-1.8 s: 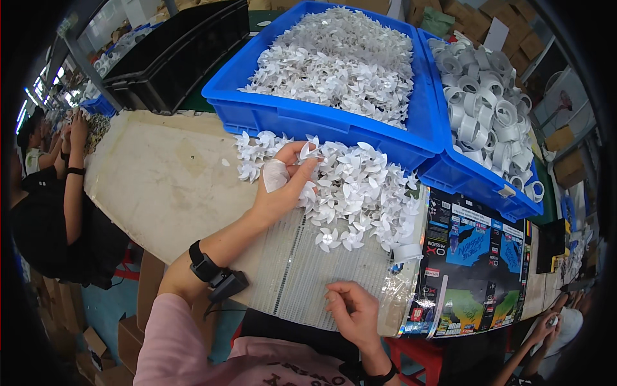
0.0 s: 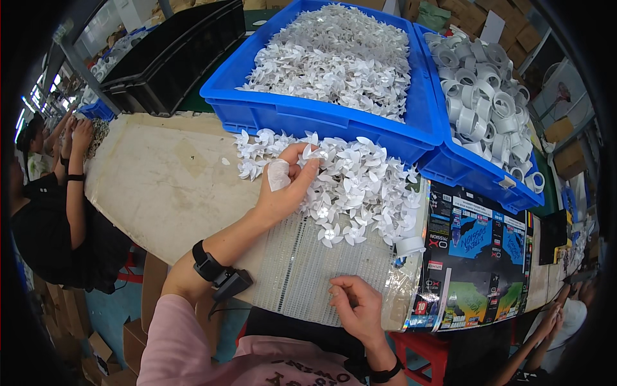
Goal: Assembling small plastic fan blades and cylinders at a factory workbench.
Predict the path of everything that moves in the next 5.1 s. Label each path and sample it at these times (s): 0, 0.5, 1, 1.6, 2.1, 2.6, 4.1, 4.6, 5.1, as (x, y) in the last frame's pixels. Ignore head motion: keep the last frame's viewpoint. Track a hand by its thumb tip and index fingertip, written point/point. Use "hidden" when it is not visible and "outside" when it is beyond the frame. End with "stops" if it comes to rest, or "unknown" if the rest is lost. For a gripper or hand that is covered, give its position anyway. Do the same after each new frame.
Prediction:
white plastic fan blade: (310, 153) (313, 156) (313, 156) (308, 151) (308, 152) (305, 149) (285, 138) (287, 139) (291, 144)
left hand: (316, 163)/(315, 152) (317, 166)/(315, 152) (316, 166)/(317, 153) (312, 159)/(313, 151) (312, 159)/(311, 148) (309, 157)/(310, 148) (285, 142)/(291, 142) (288, 143)/(293, 142) (294, 148)/(296, 145)

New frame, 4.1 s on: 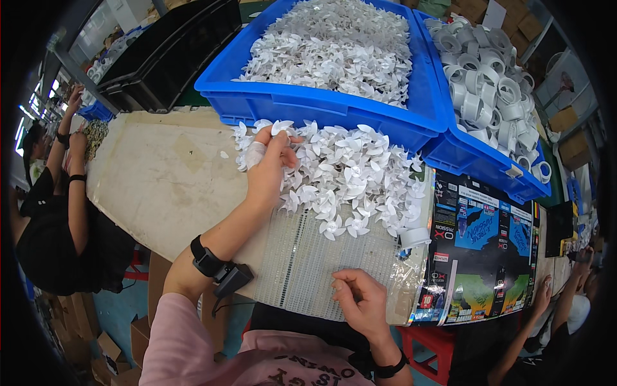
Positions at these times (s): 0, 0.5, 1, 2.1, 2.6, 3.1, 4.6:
white plastic fan blade: (282, 128) (285, 129) (290, 134) (285, 129) (287, 132) (301, 165) (331, 301)
white motor housing with red wire: hidden hidden hidden hidden hidden (480, 246) (354, 304)
left hand: (283, 132)/(290, 132) (286, 133)/(291, 131) (292, 138)/(295, 135) (288, 135)/(292, 133) (289, 136)/(293, 134) (284, 149)/(307, 149) (335, 289)/(368, 264)

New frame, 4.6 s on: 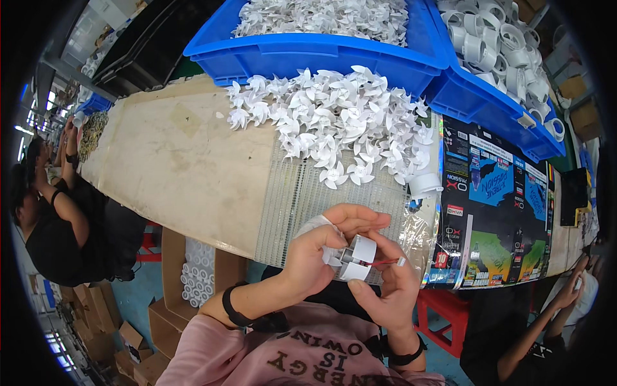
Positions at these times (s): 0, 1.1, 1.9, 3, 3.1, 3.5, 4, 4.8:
white motor housing with red wire: (359, 258) (339, 265) (335, 230) (333, 263) (333, 264) (323, 284) (328, 278) (328, 240)
white plastic ring: (424, 185) (424, 185) (426, 205) (353, 267) (353, 268) (341, 288) (342, 280) (333, 223)
left hand: (337, 243)/(373, 214) (339, 229)/(370, 221) (335, 211)/(348, 220) (335, 255)/(346, 239) (334, 257)/(345, 241) (320, 284)/(339, 255) (324, 275)/(341, 254) (298, 212)/(345, 227)
right hand: (348, 281)/(374, 232) (329, 291)/(360, 237) (423, 214)/(436, 206) (339, 294)/(361, 245) (339, 295)/(360, 247) (327, 312)/(351, 264) (329, 308)/(348, 261) (335, 250)/(355, 214)

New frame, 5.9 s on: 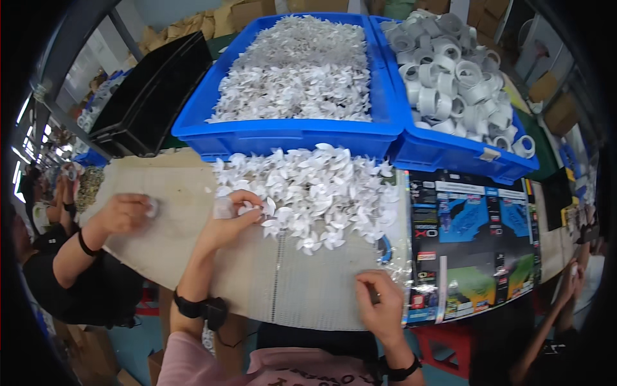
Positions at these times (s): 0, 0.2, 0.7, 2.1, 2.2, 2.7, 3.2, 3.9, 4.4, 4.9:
handful of white plastic rings: hidden hidden hidden (433, 85) (439, 80) (404, 188) (398, 191) stops
left hand: (266, 221)/(267, 206) (261, 208)/(261, 202) (270, 217)/(270, 210) stops
right hand: (368, 284)/(369, 280) (371, 284)/(375, 270) (430, 98)/(445, 58) (443, 96)/(446, 69) (452, 92)/(455, 67) (419, 202)/(417, 170) (442, 172)/(437, 137) (481, 116)/(473, 76) (475, 116)/(473, 84) (478, 109)/(480, 83)

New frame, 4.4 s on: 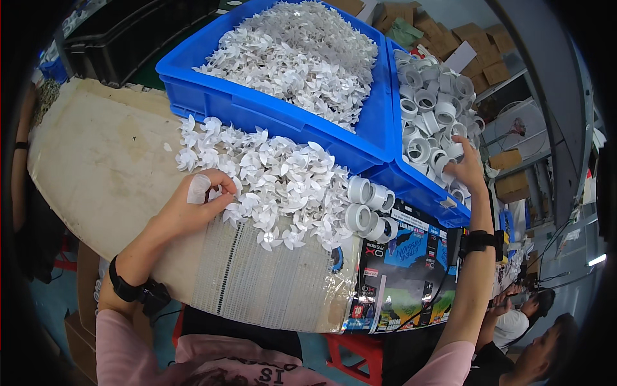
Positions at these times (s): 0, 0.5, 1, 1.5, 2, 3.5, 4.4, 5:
handful of white plastic rings: (449, 152) (449, 153) (452, 151) (480, 159) (409, 229) (392, 238) stops
handful of white plastic rings: hidden hidden hidden hidden hidden (466, 165) (462, 166) (480, 171)
right hand: (443, 164)/(452, 138) (447, 158)/(459, 139) (452, 153)/(465, 141) (472, 165)/(490, 149) (402, 239)/(417, 212) (458, 184)/(473, 151) (459, 185)/(466, 150) (471, 187)/(498, 162)

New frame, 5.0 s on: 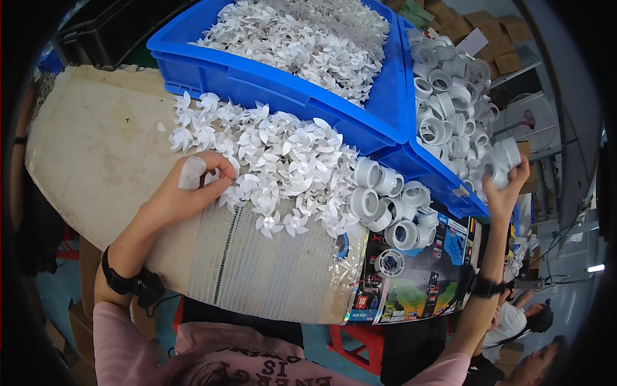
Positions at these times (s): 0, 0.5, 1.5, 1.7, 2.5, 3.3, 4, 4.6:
white plastic fan blade: (231, 167) (233, 166) (245, 303) (266, 295) hidden (297, 320) hidden hidden
handful of white plastic rings: (500, 162) (421, 206) (423, 271) stops
white motor housing with red wire: (390, 262) (390, 262) (390, 262) (390, 262) (338, 328) (316, 316) (309, 323) (306, 323)
left hand: (228, 183)/(231, 178) (230, 183)/(231, 177) (272, 310)/(259, 303) (296, 303)/(285, 304) (314, 282)/(301, 300) (314, 292)/(329, 279) (311, 294)/(330, 291) (308, 280)/(324, 280)
right hand: (486, 178)/(515, 155) (410, 223)/(437, 184) (419, 237)/(459, 216) (426, 264)/(449, 250) (331, 347)/(356, 301) (299, 337)/(330, 292) (291, 340)/(323, 303) (289, 342)/(322, 304)

